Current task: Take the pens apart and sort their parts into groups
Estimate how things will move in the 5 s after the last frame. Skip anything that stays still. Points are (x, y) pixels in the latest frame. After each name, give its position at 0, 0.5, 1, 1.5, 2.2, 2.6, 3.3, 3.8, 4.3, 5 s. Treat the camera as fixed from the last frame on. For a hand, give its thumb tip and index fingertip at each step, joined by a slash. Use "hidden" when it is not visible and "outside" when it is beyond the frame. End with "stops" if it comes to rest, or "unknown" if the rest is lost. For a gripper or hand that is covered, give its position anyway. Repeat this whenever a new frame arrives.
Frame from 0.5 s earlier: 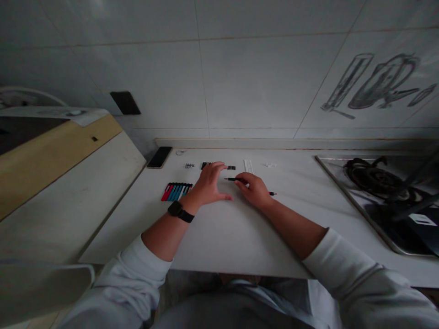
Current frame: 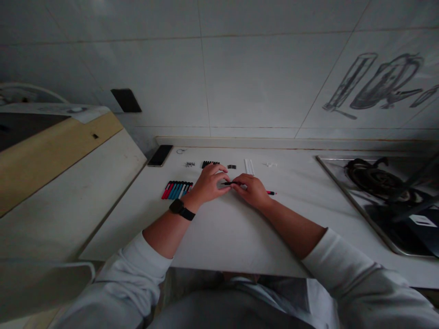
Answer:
right hand: (232, 185)/(232, 185) (241, 172)/(239, 168) (242, 170)/(237, 169) (242, 170)/(241, 172) (243, 173)/(243, 174) (243, 172)/(239, 171) (238, 177)/(239, 176) (238, 177)/(237, 178) (238, 179)/(234, 175) (257, 174)/(252, 173)

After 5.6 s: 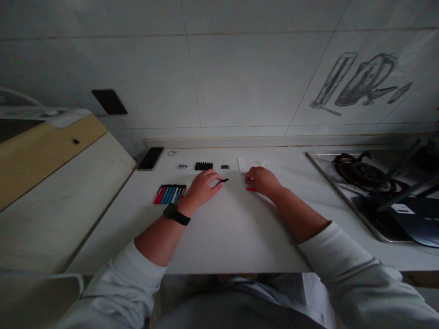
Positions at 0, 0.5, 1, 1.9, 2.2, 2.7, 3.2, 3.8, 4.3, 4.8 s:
red pen barrel: (251, 189) (251, 189) (251, 189) (251, 189) (251, 189) (252, 188) (249, 173) (247, 174) (241, 182) (240, 183)
white ink refill: hidden hidden hidden hidden (242, 183) (236, 177) (233, 175) (233, 177) hidden hidden
right hand: (249, 182)/(247, 183) (249, 181)/(247, 182) (239, 178)/(235, 180) (235, 180)/(229, 180) (249, 166)/(238, 166) (249, 192)/(254, 191) (247, 173)/(245, 174) (245, 177)/(242, 177) (238, 183)/(236, 183) (237, 184)/(236, 184)

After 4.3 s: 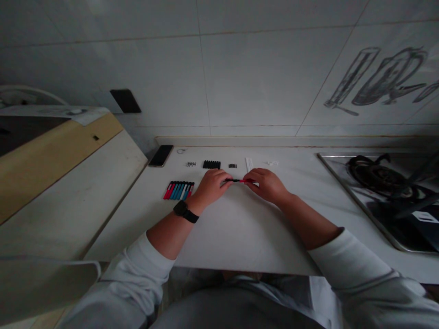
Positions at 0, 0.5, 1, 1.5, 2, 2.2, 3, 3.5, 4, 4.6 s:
red pen barrel: (248, 181) (248, 182) (246, 181) (245, 181) (246, 182) (246, 181) (246, 181) (246, 181) (245, 181) (245, 172)
right hand: (246, 182)/(244, 182) (245, 183)/(243, 183) (245, 182)/(243, 181) (245, 182)/(243, 181) (244, 182)/(243, 182) (245, 181)/(243, 181) (245, 182)/(243, 182) (245, 182)/(243, 182) (244, 182)/(243, 182) (253, 169)/(253, 168)

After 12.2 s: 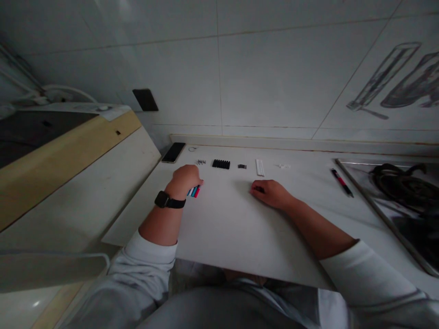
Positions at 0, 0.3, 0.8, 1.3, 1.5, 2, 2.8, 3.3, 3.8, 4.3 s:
red pen barrel: (198, 191) (200, 189) (229, 188) (243, 185) (246, 183) (238, 170) (241, 176) (239, 177) (242, 182) (243, 184)
small white pen clicker part: hidden hidden hidden hidden hidden hidden (292, 166) (293, 162) (253, 178) hidden
left hand: (202, 184)/(196, 182) (203, 186)/(197, 183) (229, 191)/(227, 190) (242, 190)/(244, 187) (245, 188)/(245, 184) (239, 172)/(237, 171) (241, 178)/(239, 176) (238, 182)/(240, 179) (241, 186)/(243, 183) (242, 187)/(244, 185)
right hand: (252, 192)/(253, 194) (252, 192)/(253, 193) (252, 192)/(251, 191) (249, 191)/(246, 190) (248, 191)/(246, 191) (253, 184)/(252, 186) (291, 168)/(290, 167) (292, 162)/(292, 161) (255, 180)/(253, 180) (254, 183)/(250, 181)

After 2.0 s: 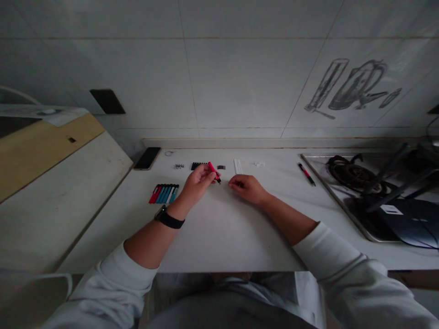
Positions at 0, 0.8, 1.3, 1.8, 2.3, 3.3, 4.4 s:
red pen barrel: (214, 172) (218, 177) (217, 179) (221, 183) (221, 184) (240, 172) (238, 192)
small white pen clicker part: hidden (266, 163) (266, 159) (230, 178) hidden hidden hidden
left hand: (217, 174)/(215, 173) (219, 179)/(218, 177) (217, 183)/(219, 180) (220, 187)/(222, 184) (222, 188)/(223, 186) (223, 196)/(226, 185) (178, 172)/(179, 165)
right hand: (232, 184)/(231, 186) (266, 165)/(265, 165) (266, 160)/(265, 158) (232, 180)/(232, 180) (232, 183)/(228, 181) (239, 173)/(239, 171) (235, 194)/(236, 193)

